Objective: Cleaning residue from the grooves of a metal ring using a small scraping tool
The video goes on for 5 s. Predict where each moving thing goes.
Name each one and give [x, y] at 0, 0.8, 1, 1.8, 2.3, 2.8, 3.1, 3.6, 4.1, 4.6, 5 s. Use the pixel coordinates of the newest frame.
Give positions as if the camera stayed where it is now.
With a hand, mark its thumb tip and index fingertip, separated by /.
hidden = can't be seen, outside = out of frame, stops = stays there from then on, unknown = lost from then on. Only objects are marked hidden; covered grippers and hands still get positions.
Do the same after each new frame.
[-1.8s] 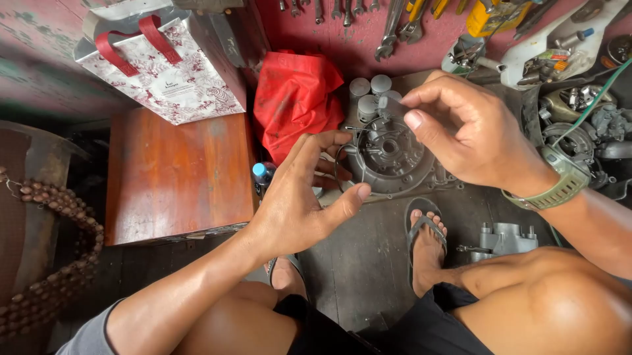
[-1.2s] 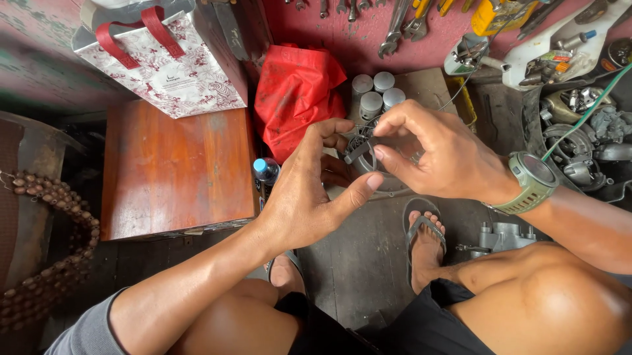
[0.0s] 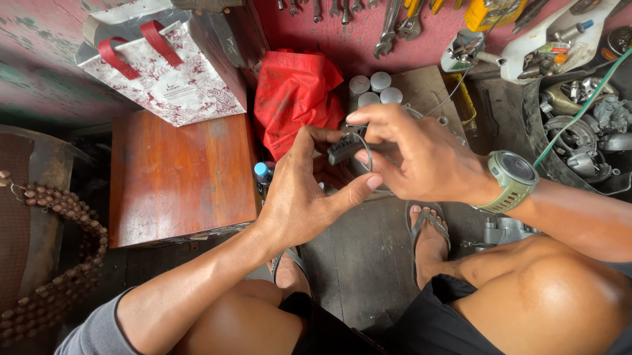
thin metal piston ring: [355, 153] [357, 152] [360, 153] [328, 141] [346, 153] [346, 155] [365, 155] [371, 161] [366, 157] [356, 159] [357, 155]
dark gray toothbrush: [385, 140] [382, 145] [383, 152] [405, 122] [402, 130] [402, 127] [407, 124] [412, 130] [414, 130] [414, 131] [410, 126]
left hand: [376, 180]/[341, 146] [376, 179]/[340, 142] [377, 180]/[339, 145] [315, 138]/[334, 131] [367, 182]/[337, 129] [341, 152]/[342, 130] [325, 143]/[349, 142] [350, 162]/[359, 161] [339, 160]/[346, 168] [327, 157]/[334, 168] [328, 159]/[347, 140]
right hand: [362, 159]/[355, 116] [365, 156]/[355, 118] [364, 164]/[353, 123] [385, 127]/[391, 101] [379, 146]/[387, 110] [379, 140]/[390, 106] [381, 135]/[394, 107] [391, 138]/[393, 112] [390, 135]/[395, 115] [393, 136]/[390, 116] [392, 132]/[386, 108]

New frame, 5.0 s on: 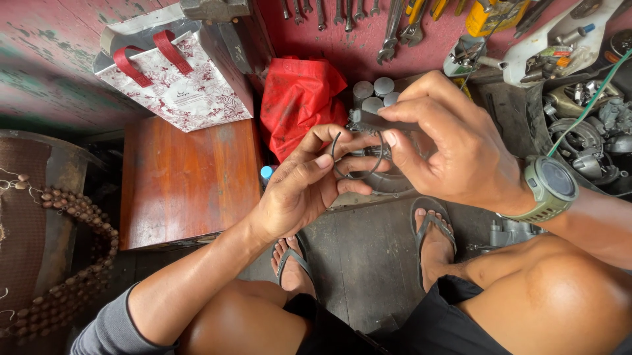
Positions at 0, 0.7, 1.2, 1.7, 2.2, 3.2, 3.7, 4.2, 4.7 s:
dark gray toothbrush: [407, 125] [401, 136] [393, 159] [396, 161] [396, 160] [421, 127] [404, 137] [409, 136] [413, 125]
left hand: [329, 158]/[348, 140] [338, 162]/[358, 115] [338, 166]/[362, 120] [342, 171]/[363, 123] [343, 173]/[364, 121] [355, 186]/[361, 126] [361, 188]/[362, 118] [362, 190]/[365, 133] [363, 194]/[364, 131]
right hand: [390, 131]/[385, 109] [383, 143]/[375, 123] [375, 164]/[362, 145] [375, 164]/[365, 149] [377, 164]/[367, 146] [390, 143]/[376, 130] [370, 166]/[361, 165] [370, 164]/[361, 164] [379, 147]/[370, 142]

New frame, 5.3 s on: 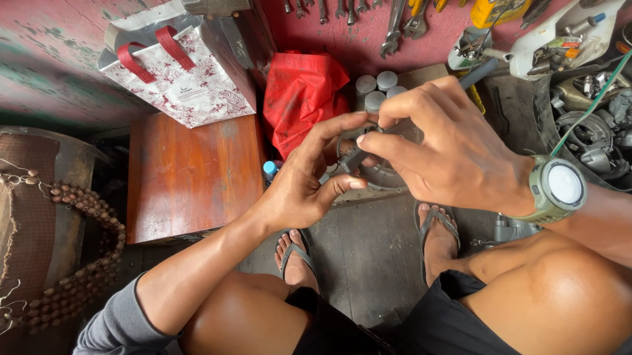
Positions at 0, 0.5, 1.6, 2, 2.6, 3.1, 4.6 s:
dark gray toothbrush: [412, 118] [409, 119] [402, 121] [401, 131] [400, 132] [402, 131] [398, 135]
left hand: [361, 184]/[362, 120] [363, 179]/[360, 116] [370, 184]/[362, 111] [362, 177]/[365, 114] [340, 178]/[364, 114] [363, 177]/[365, 112] [338, 182]/[366, 114]
right hand: [383, 136]/[368, 139] [377, 142]/[364, 141] [379, 141]/[364, 142] [378, 147]/[362, 151] [375, 153]/[360, 151] [375, 153]/[365, 150] [364, 168]/[359, 154]

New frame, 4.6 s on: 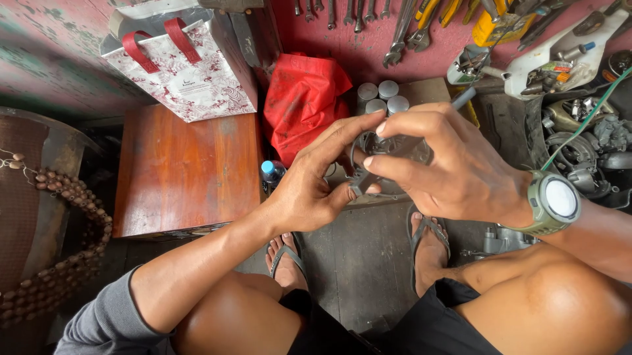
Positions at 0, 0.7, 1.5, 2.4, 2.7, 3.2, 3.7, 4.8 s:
dark gray toothbrush: [411, 141] [412, 138] [413, 138] [415, 136] [417, 130] [420, 123] [414, 133] [411, 135]
left hand: [346, 184]/[380, 118] [360, 181]/[380, 117] [368, 182]/[380, 117] [371, 182]/[382, 118] [384, 189]/[382, 116] [386, 189]/[382, 115] [382, 183]/[381, 114] [378, 179]/[382, 112]
right hand: [373, 171]/[371, 157] [380, 162]/[370, 158] [386, 160]/[373, 159] [388, 161]/[376, 159] [393, 146]/[381, 150] [396, 142]/[381, 143] [392, 149]/[378, 151] [385, 153]/[374, 153]

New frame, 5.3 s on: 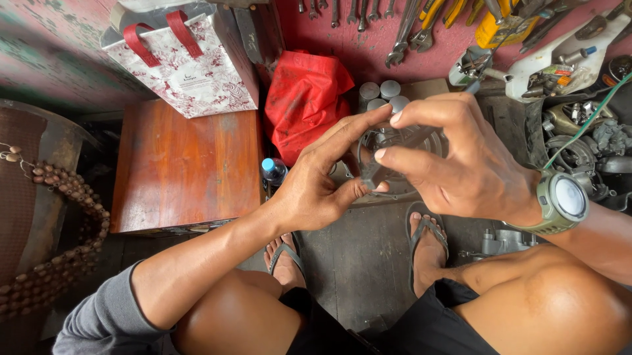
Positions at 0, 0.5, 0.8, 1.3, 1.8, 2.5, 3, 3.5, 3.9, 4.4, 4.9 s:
thin metal piston ring: [378, 151] [382, 151] [387, 155] [393, 153] [387, 148] stops
dark gray toothbrush: [418, 134] [430, 127] [435, 132] [442, 134] [425, 136] [433, 123] [425, 132] [426, 137] [423, 130] [423, 136] [430, 127]
left hand: [378, 178]/[387, 111] [391, 186]/[388, 111] [398, 191]/[396, 111] [402, 189]/[400, 111] [370, 178]/[394, 108] [395, 185]/[390, 107] [384, 174]/[388, 109] [372, 184]/[387, 108] [387, 178]/[389, 106] [377, 180]/[387, 107] [394, 183]/[389, 106]
right hand: [392, 155]/[382, 152] [405, 145]/[391, 140] [409, 151]/[393, 145] [411, 153]/[397, 147] [396, 158]/[384, 154] [412, 137]/[395, 135] [389, 156]/[385, 150] [399, 160]/[387, 157] [398, 148]/[385, 147] [397, 158]/[384, 156] [407, 144]/[392, 138]

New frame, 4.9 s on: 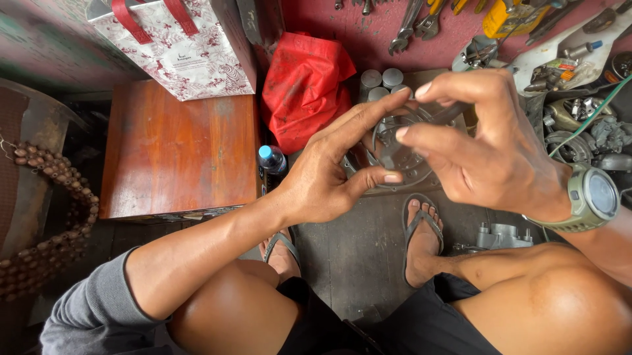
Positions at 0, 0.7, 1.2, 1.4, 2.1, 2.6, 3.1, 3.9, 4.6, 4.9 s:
thin metal piston ring: [394, 138] [395, 137] [397, 138] [395, 138] [392, 136] [395, 142] [395, 141] [390, 141] [382, 155] [383, 158]
dark gray toothbrush: [444, 116] [447, 112] [457, 107] [450, 117] [456, 127] [442, 131] [458, 125] [453, 104] [440, 103] [433, 112]
left hand: [404, 175]/[403, 92] [404, 175]/[401, 94] [405, 176]/[402, 96] [405, 175]/[401, 96] [400, 170]/[397, 93] [403, 176]/[401, 97] [402, 178]/[401, 101] [389, 175]/[399, 103] [381, 189]/[396, 120] [380, 190]/[400, 127]
right hand: [419, 134]/[404, 127] [421, 129]/[405, 123] [424, 129]/[409, 114] [419, 129]/[406, 121] [421, 134]/[410, 120] [411, 145]/[401, 133] [420, 132]/[413, 117] [426, 116]/[409, 110] [437, 126]/[399, 134] [432, 127]/[396, 138]

